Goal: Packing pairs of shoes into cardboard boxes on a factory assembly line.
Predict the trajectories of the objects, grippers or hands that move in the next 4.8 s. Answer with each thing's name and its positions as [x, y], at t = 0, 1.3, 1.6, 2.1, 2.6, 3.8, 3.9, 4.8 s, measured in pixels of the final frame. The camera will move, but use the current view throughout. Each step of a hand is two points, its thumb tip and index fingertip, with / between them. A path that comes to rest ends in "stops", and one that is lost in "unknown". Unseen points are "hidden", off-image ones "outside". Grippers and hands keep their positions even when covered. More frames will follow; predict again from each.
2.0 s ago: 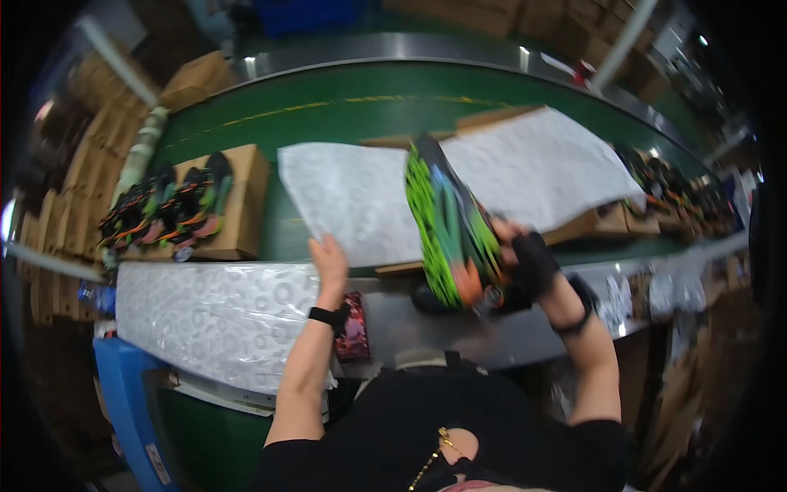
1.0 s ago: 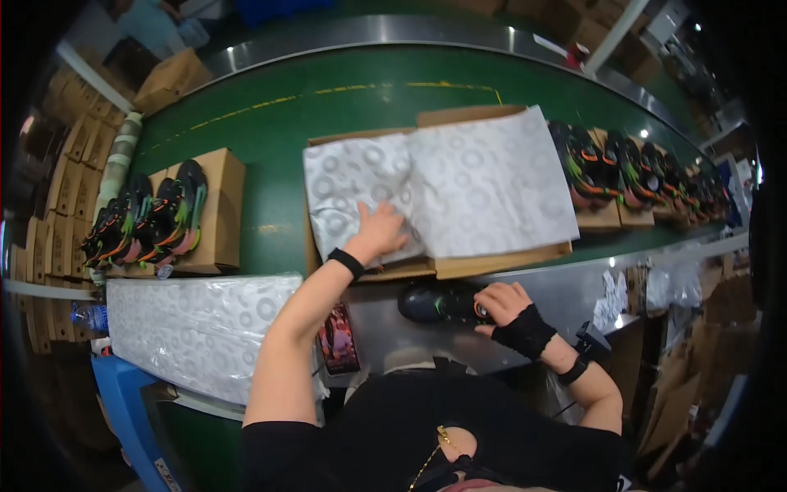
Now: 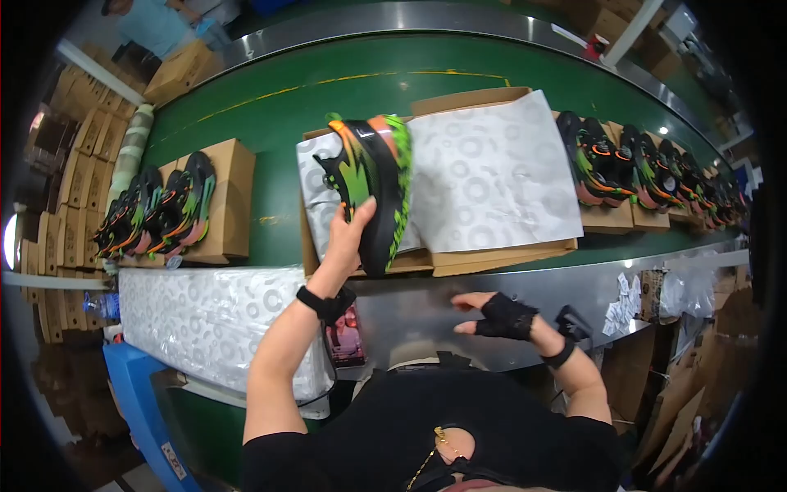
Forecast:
brown cardboard shoebox: [437, 203] [314, 220] [205, 376] outside outside hidden hidden hidden
blue chair with wooden seat: hidden hidden [382, 478] [426, 486] stops
left hand: [372, 207]/[372, 198] [269, 284]/[288, 279] [225, 455]/[221, 422] [433, 460]/[436, 460] [537, 427]/[540, 421] outside outside outside
right hand: [461, 322]/[460, 302] [445, 270]/[425, 255] [415, 305]/[403, 276] [403, 289]/[391, 270] [397, 278]/[389, 256] outside outside outside

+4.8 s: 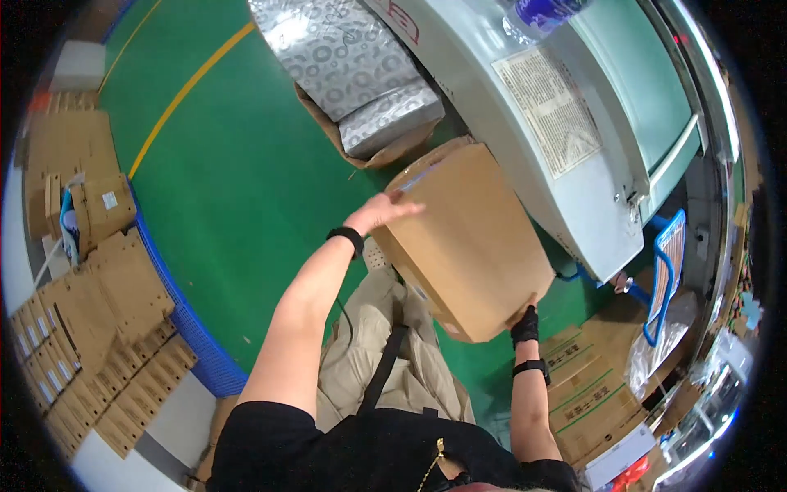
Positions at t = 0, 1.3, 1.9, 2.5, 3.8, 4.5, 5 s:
plain brown cardboard box: [465, 244] [460, 230] [460, 230] [460, 230] [460, 230] [465, 261] [446, 244]
plastic-wrapped pack of tissue paper: [344, 64] [344, 64] [312, 61] [317, 61] [319, 75] [353, 84] [353, 84]
left hand: [405, 213]/[384, 198] [320, 133]/[324, 144] [340, 127]/[339, 139] [335, 139]/[336, 148] [342, 216]/[340, 215] [420, 235]/[416, 208] [446, 188]/[423, 178]
right hand: [521, 292]/[509, 296] [367, 156]/[376, 157] [359, 118]/[371, 142] [363, 121]/[373, 142] [343, 190]/[372, 174] [506, 324]/[521, 334] [493, 318]/[475, 304]

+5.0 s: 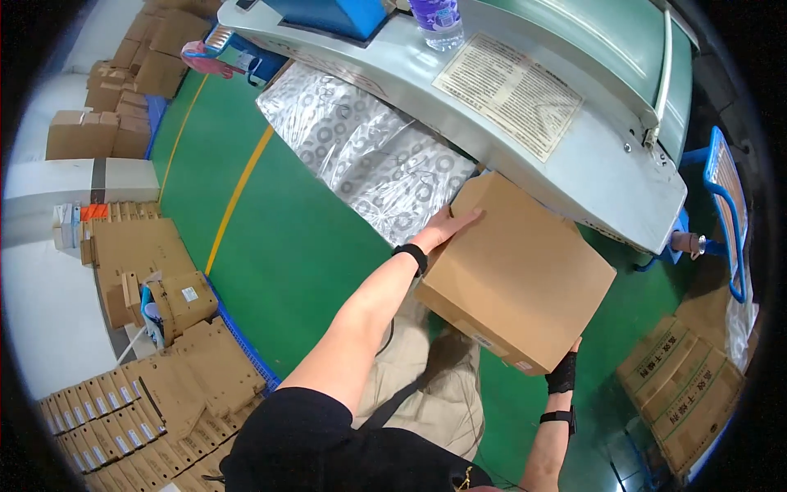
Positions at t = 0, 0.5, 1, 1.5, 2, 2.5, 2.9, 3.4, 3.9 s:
blue chair with wooden seat: [723, 209] [723, 209] [723, 209] [723, 209] [748, 220] [739, 199] hidden hidden hidden
plain brown cardboard box: [516, 271] [525, 278] [512, 256] [482, 223] stops
left hand: [481, 214]/[464, 211] [479, 222]/[452, 212] [480, 290]/[464, 253] [587, 358]/[571, 340] [733, 257]/[730, 238] [732, 232]/[719, 227] unknown
right hand: [578, 337]/[558, 327] [586, 340]/[572, 331] [560, 402]/[560, 403] [575, 443]/[574, 446] unknown

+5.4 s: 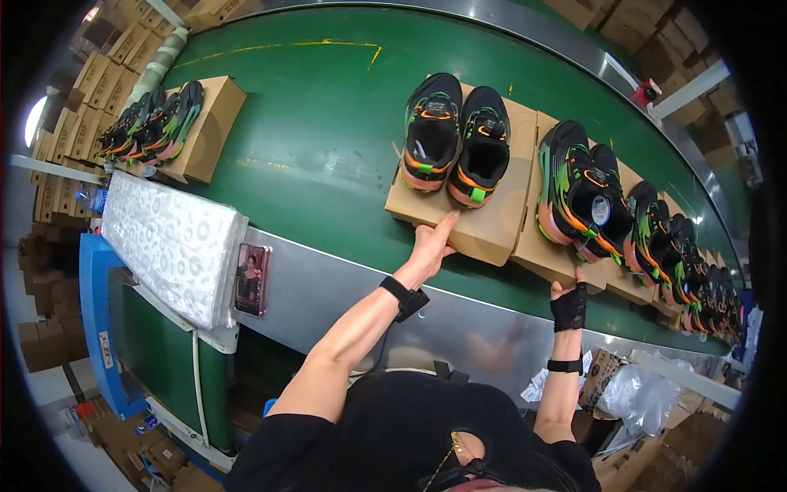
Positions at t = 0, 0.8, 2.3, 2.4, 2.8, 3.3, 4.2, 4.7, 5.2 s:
brown cardboard shoebox: [457, 184] [424, 189] [480, 7] [464, 5] outside stops
pair of black and green sneakers: [455, 138] [457, 122] hidden hidden outside stops
brown cardboard shoebox: [559, 240] [586, 190] [586, 190] [586, 190] [586, 190] [546, 144] [553, 28] stops
pair of black and green sneakers: [582, 194] [580, 181] [580, 181] [580, 181] [580, 181] [575, 100] outside stops
brown cardboard shoebox: [203, 129] [203, 129] [203, 129] [203, 129] [203, 129] [203, 129] [203, 129] [216, 118] [296, 122]
black and green sneaker: [160, 125] [160, 125] [160, 125] [160, 125] [160, 125] [160, 125] [160, 125] [160, 125] [241, 126]
black and green sneaker: [181, 121] [181, 121] [181, 121] [181, 121] [181, 121] [181, 121] [181, 121] [181, 121] [277, 100]
left hand: [456, 214]/[458, 215] [411, 210]/[402, 201] [226, 242]/[205, 228] [223, 244]/[202, 229] [215, 235]/[203, 225] [216, 231]/[202, 222] [219, 242]/[200, 228] [240, 232]/[219, 219] [212, 235]/[205, 221]
right hand: [579, 272]/[570, 268] [505, 265]/[490, 264] [490, 3]/[491, 3] [479, 12]/[475, 13] [453, 204]/[443, 215] [543, 186]/[571, 175] [461, 74]/[456, 76] [208, 183]/[210, 168] [342, 141]/[354, 146]

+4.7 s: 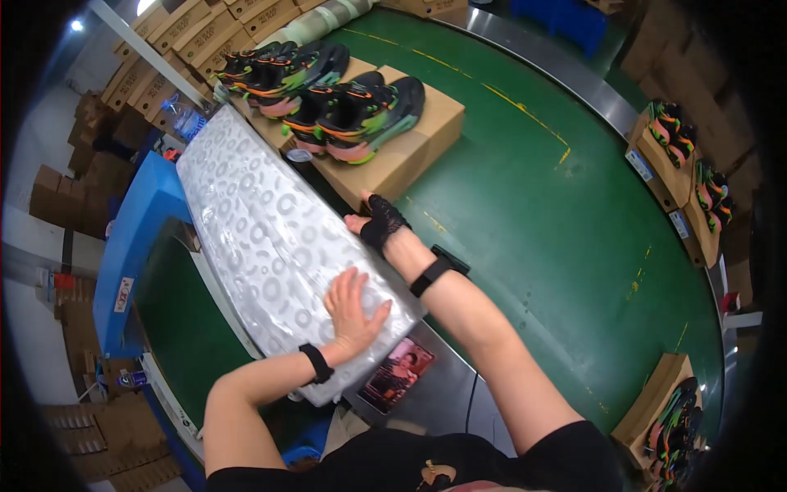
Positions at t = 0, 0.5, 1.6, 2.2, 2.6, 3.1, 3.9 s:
brown cardboard shoebox: [393, 141] [478, 202] [606, 316] [580, 320] stops
black and green sneaker: [334, 111] [454, 196] [482, 465] stops
black and green sneaker: [373, 119] [499, 190] [521, 441] [514, 435] stops
left hand: [388, 304]/[366, 275] [351, 290]/[343, 264] [587, 368]/[584, 342] [474, 319]/[460, 316] [393, 267]/[388, 266] [311, 282]/[298, 278] [285, 334]/[304, 324]
right hand: [357, 214]/[363, 196] [530, 266]/[529, 269] [524, 453]/[534, 444] [600, 448]/[606, 434] [545, 489]/[550, 491] [546, 479]/[546, 477] [501, 427]/[540, 381]

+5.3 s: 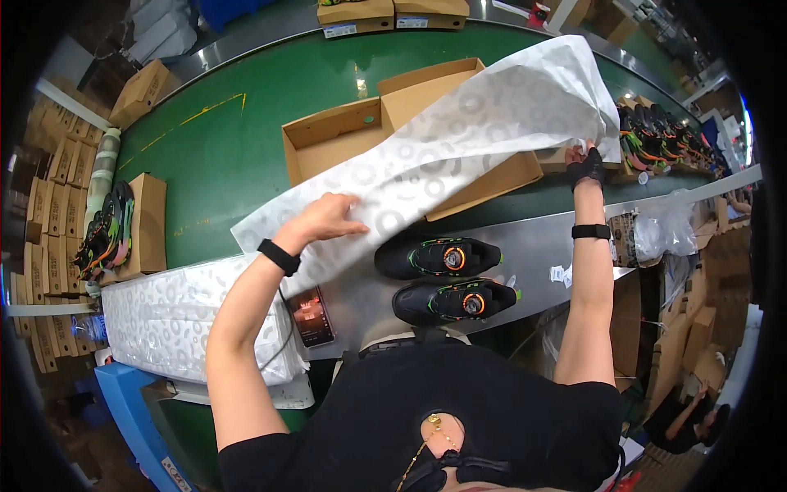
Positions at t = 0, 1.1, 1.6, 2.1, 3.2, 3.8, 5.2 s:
brown cardboard shoebox: [393, 141] [393, 141] [393, 141] [393, 141] [393, 141] [383, 146] [192, 404]
black and green sneaker: [454, 301] [440, 301] [393, 153] hidden hidden hidden hidden
black and green sneaker: [438, 258] [438, 258] [438, 258] [438, 258] [342, 211] [332, 159] hidden
patterned tissue paper sheet: [443, 154] [419, 124] [339, 135] [369, 138] [354, 137] [354, 137] hidden
left hand: [357, 226]/[354, 197] [339, 118]/[284, 128] [266, 190]/[267, 185] [322, 215]/[321, 202] [337, 253]/[316, 216] [344, 162]/[352, 176] [202, 437]/[221, 421]
right hand: [588, 139]/[585, 141] [478, 322]/[486, 310] [431, 196]/[423, 174] [324, 188]/[317, 182] [374, 223]/[365, 181] [400, 209]/[408, 198] [481, 134]/[492, 113]

